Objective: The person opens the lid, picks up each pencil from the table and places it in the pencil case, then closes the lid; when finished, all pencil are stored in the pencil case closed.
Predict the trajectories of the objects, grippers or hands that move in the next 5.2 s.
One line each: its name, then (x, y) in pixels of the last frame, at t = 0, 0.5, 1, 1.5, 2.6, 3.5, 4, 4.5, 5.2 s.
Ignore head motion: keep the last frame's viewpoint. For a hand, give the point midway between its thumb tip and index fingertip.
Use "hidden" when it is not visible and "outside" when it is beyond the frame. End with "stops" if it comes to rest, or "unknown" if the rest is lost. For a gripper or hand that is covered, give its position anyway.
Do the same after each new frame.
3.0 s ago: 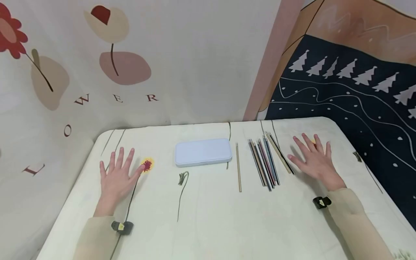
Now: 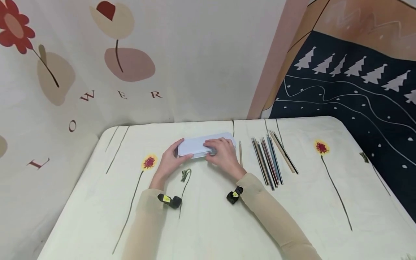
right hand: (199, 150) (200, 150) (200, 149) (200, 148) (200, 146) (212, 146) (218, 148) (220, 129) (220, 114)

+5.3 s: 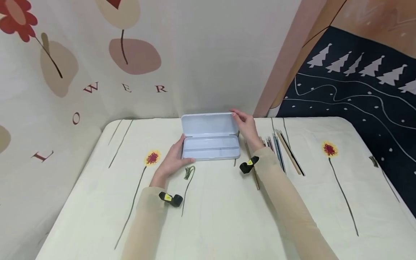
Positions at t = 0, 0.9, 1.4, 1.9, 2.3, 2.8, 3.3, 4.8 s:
right hand: (226, 111) (241, 121) (249, 130) (250, 144) (248, 151) (249, 153) (268, 149) (287, 149)

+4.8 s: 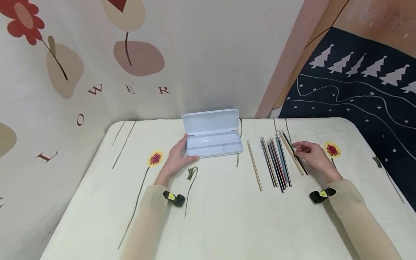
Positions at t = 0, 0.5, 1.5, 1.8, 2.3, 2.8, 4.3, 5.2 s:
dark green pencil: (295, 153) (295, 152) (289, 143) (284, 144) (276, 144) (262, 145) (223, 142) (215, 144)
right hand: (289, 150) (289, 149) (289, 144) (283, 144) (274, 145) (262, 147) (224, 142) (211, 144)

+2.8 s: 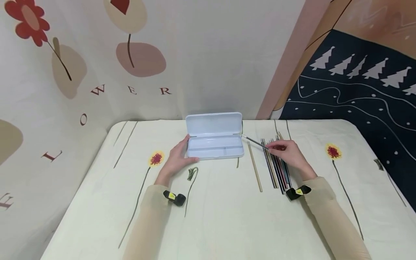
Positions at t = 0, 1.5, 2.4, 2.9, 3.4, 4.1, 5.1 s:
dark green pencil: (263, 146) (224, 143) (215, 145) hidden hidden hidden hidden
right hand: (263, 148) (225, 143) (212, 145) (212, 146) (215, 143) (228, 140) (260, 148)

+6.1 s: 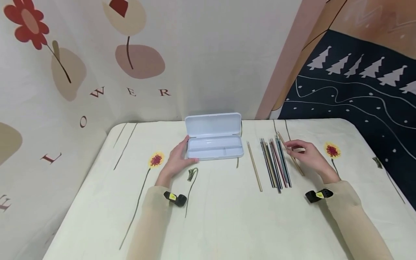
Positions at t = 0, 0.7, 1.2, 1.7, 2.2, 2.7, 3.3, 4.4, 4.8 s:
yellow pencil: (291, 155) (290, 154) (289, 152) (289, 146) (285, 143) (275, 144) (257, 144) (234, 141) (227, 139)
right hand: (282, 147) (284, 150) (284, 152) (290, 149) (284, 145) (274, 147) (258, 146) (235, 143) (228, 141)

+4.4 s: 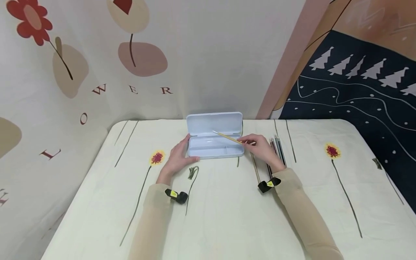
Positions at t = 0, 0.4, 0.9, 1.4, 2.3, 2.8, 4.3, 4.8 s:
yellow pencil: (235, 140) (228, 138) (221, 137) (216, 144) stops
right hand: (236, 142) (229, 140) (220, 138) (214, 143) (214, 143) (219, 140) (260, 144) (276, 147)

